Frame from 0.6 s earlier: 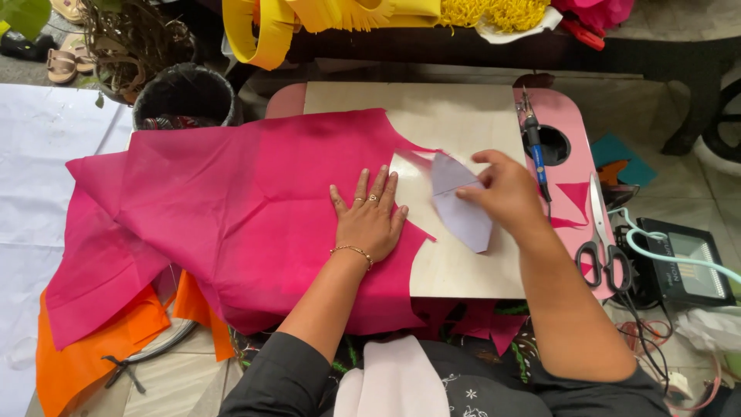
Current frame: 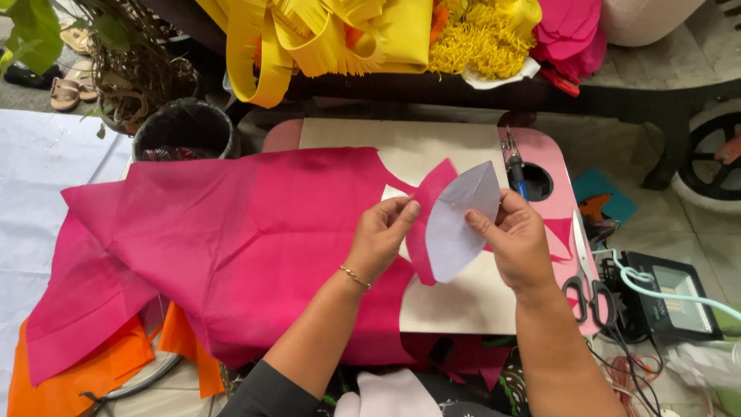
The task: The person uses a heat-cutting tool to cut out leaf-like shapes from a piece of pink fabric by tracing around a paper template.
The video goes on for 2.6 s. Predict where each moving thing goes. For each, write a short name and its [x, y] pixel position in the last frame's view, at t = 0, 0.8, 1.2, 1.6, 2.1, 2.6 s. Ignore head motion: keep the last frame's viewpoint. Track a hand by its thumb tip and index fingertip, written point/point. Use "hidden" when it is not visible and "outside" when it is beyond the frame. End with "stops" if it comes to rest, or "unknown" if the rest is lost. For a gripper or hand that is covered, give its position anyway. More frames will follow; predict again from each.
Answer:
white leaf-shaped paper template: [461, 220] outside outside [587, 31] [405, 190] [384, 211]
pink fabric leaf cutout: [425, 217] outside outside [565, 53] stops
large pink fabric sheet: [237, 249] [237, 249] [237, 249] [237, 249] [243, 263] [248, 268]
left hand: [412, 207]/[413, 198] [383, 212]/[366, 180] [387, 209]/[373, 165] [391, 214]/[375, 181] [410, 274]/[398, 248] [404, 275]/[391, 246]
right hand: [470, 209]/[478, 194] outside outside [614, 14]/[606, 22] [407, 172]/[406, 157] [395, 189]/[393, 176]

